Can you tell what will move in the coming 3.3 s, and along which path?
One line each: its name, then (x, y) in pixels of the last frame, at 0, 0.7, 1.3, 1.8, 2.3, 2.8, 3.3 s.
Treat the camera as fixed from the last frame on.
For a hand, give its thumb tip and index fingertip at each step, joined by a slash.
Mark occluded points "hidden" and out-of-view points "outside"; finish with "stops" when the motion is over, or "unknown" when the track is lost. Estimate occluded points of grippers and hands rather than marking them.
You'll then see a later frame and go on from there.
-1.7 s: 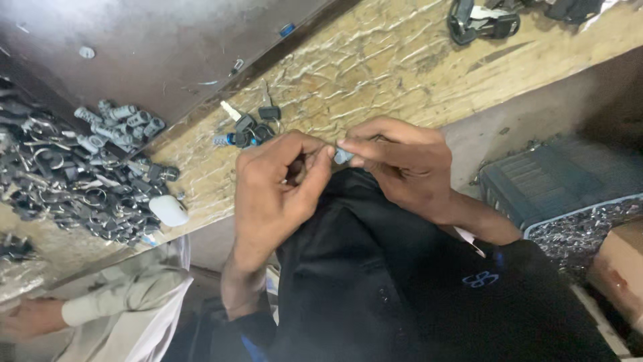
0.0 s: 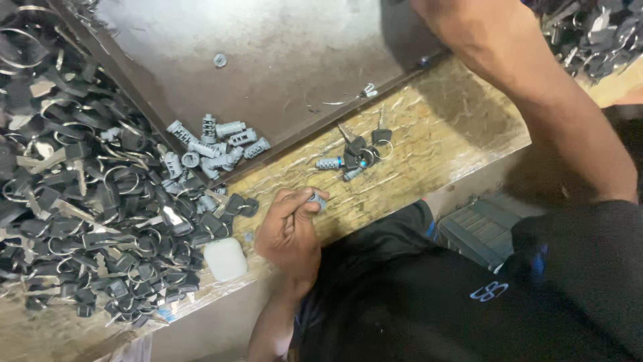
grey lock cylinder with blue cap: (318, 200) (371, 245) (341, 218) (310, 203) (323, 198) (332, 193) (342, 195)
bunch of black-headed keys: (575, 70) (575, 70) (575, 70) (472, 108) (453, 111) stops
black-headed keys on a ring: hidden hidden hidden hidden hidden (576, 72) (458, 141)
left hand: (313, 197)/(308, 189) (346, 240)/(339, 225) (331, 216)/(327, 208) (298, 202)/(304, 199) (316, 196)/(314, 189) (323, 195)/(319, 187) (335, 194)/(336, 190)
right hand: (435, 21)/(415, 4) (370, 253)/(380, 227) (527, 142)/(528, 123) (423, 140)/(452, 104) (571, 80)/(602, 64) (575, 82)/(593, 69) (460, 153)/(470, 137)

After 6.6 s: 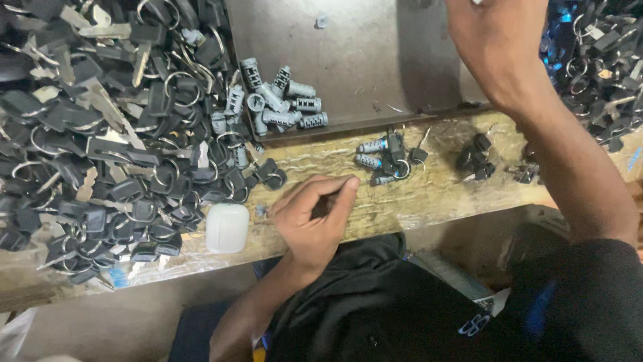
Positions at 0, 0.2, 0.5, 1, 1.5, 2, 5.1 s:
left hand: (351, 179)/(345, 176) (347, 178)/(343, 179) (340, 182)/(340, 183) (334, 172)/(335, 175) (388, 199)/(390, 195) (397, 197)/(397, 196) (345, 179)/(347, 178)

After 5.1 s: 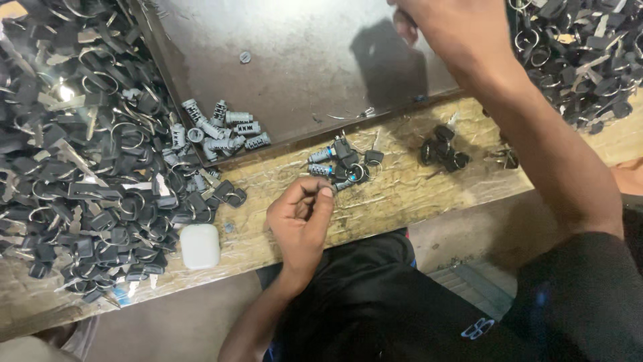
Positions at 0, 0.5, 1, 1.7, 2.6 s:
left hand: (327, 191)/(329, 190) (333, 195)/(331, 196) (333, 194)/(332, 194) (350, 226)/(357, 222) (354, 224)/(356, 220)

